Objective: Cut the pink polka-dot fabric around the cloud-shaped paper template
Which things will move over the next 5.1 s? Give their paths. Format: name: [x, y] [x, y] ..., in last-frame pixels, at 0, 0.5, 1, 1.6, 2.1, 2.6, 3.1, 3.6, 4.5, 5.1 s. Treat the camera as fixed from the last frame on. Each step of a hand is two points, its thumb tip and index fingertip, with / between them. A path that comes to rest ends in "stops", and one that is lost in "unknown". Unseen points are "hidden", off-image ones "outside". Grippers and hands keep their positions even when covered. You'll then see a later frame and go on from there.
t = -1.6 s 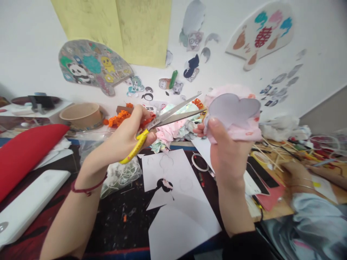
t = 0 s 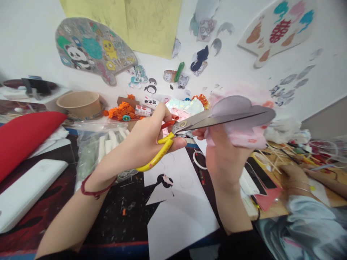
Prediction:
large scissors with yellow and red handles: [183, 125] [192, 127] [192, 125] [170, 109] [178, 115] [182, 117] [172, 107] [187, 127] stops
pink polka-dot fabric with cloud-shaped paper template: [240, 118] [243, 121] [247, 119] [207, 124] [205, 132] [209, 132] [219, 125] [237, 121] [237, 123] [235, 124]
left hand: [184, 140]/[167, 127] [194, 142]/[175, 132] [195, 140]/[175, 130] [194, 132]/[168, 119] [193, 139]/[167, 122] [194, 143]/[165, 124] [186, 145]/[164, 113] [188, 144]/[173, 122] [193, 145]/[174, 125] [191, 143]/[173, 126]
right hand: [206, 119]/[210, 124] [213, 117]/[225, 113] [221, 120]/[227, 111] [190, 125]/[196, 113] [189, 136]/[190, 123] [188, 130]/[192, 128] [199, 123]/[205, 129] [210, 121]/[220, 125] [208, 123]/[219, 127] [207, 121]/[215, 125]

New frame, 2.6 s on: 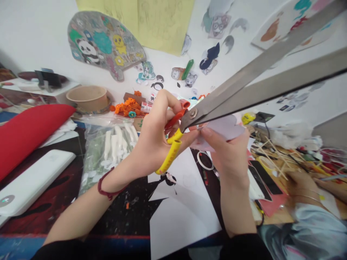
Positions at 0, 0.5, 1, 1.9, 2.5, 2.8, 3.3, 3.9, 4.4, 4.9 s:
large scissors with yellow and red handles: [194, 114] [184, 104] [196, 126] [198, 127] [198, 126] [199, 126] stops
pink polka-dot fabric with cloud-shaped paper template: [221, 131] [233, 125] [253, 122] [253, 124] [251, 124] [252, 124] [256, 125] [259, 126] stops
left hand: [205, 142]/[177, 121] [196, 143]/[175, 110] [196, 143]/[182, 120] [202, 144]/[183, 123] [200, 142]/[182, 123] [194, 141]/[181, 124] [197, 142]/[180, 123] [198, 143]/[183, 121] [195, 144]/[181, 125] [194, 146]/[179, 128]
right hand: [199, 128]/[202, 127] [211, 122]/[216, 128] [223, 120]/[233, 124] [220, 122]/[232, 127] [220, 120]/[228, 124] [222, 120]/[228, 125] [224, 120]/[230, 127] [219, 125]/[233, 128] [222, 124]/[234, 123] [225, 123]/[236, 123]

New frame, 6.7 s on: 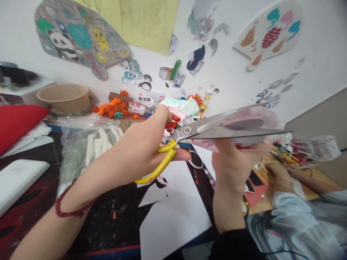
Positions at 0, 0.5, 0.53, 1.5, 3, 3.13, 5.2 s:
pink polka-dot fabric with cloud-shaped paper template: [243, 128] [244, 128] [244, 128] [246, 129] [249, 130] [250, 130] [257, 131]
right hand: [205, 131]/[229, 129] [210, 129]/[224, 129] [209, 129]/[223, 128] [209, 130]/[221, 135] [212, 131]/[227, 124] [210, 130]/[227, 124] [212, 133]/[234, 130]

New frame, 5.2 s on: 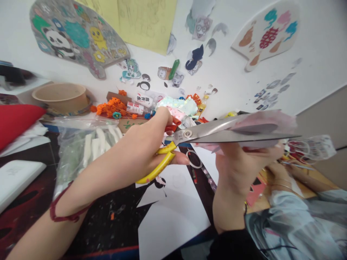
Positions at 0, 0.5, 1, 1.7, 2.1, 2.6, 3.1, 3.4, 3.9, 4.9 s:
pink polka-dot fabric with cloud-shaped paper template: [255, 130] [254, 131] [257, 132] [261, 132] [262, 132] [260, 133] [259, 131] [261, 130] stops
right hand: [210, 133]/[232, 129] [206, 139]/[232, 129] [210, 139]/[235, 129] [212, 137]/[241, 132] [212, 135]/[252, 129] [212, 133]/[245, 131] [208, 137]/[237, 130] [215, 131]/[235, 130] [213, 134]/[233, 130] [213, 134]/[234, 132]

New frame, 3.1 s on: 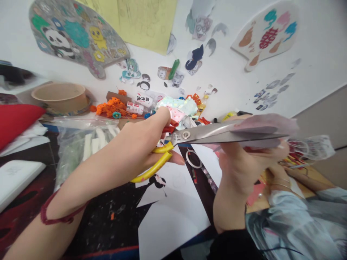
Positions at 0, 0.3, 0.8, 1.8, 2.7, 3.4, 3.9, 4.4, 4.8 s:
pink polka-dot fabric with cloud-shaped paper template: [259, 131] [261, 130] [260, 130] [262, 132] [268, 134] [272, 135] [274, 136] [276, 138] [278, 139]
left hand: [178, 150]/[161, 133] [180, 153]/[160, 129] [185, 153]/[164, 131] [173, 151]/[168, 134] [178, 152]/[168, 133] [181, 155]/[170, 136] [177, 154]/[170, 137] [182, 160]/[168, 134] [184, 162]/[168, 134]
right hand: [208, 137]/[237, 130] [215, 131]/[235, 130] [213, 134]/[233, 129] [213, 133]/[234, 131] [215, 135]/[240, 131] [215, 134]/[233, 133] [215, 137]/[234, 135] [220, 135]/[241, 134] [220, 137]/[238, 136]

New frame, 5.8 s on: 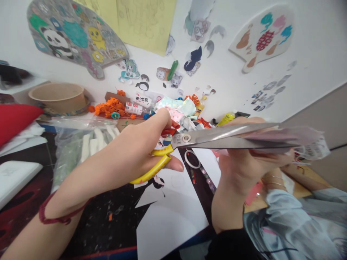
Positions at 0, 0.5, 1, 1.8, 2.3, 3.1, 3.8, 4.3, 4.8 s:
pink polka-dot fabric with cloud-shaped paper template: [277, 139] [275, 140] [275, 140] [275, 140] [275, 142] [274, 143] [274, 143] [273, 140] [240, 129]
left hand: [173, 158]/[165, 135] [174, 158]/[166, 136] [169, 157]/[166, 138] [169, 159]/[164, 134] [176, 163]/[166, 137] [165, 156]/[164, 139] [166, 156]/[164, 138] [159, 153]/[163, 139] unknown
right hand: [222, 138]/[234, 136] [218, 135]/[230, 137] [217, 135]/[227, 138] [220, 139]/[230, 138] [221, 138]/[228, 140] [217, 139]/[224, 140] [217, 139]/[223, 143] [210, 138]/[220, 140] [217, 126]/[221, 140]

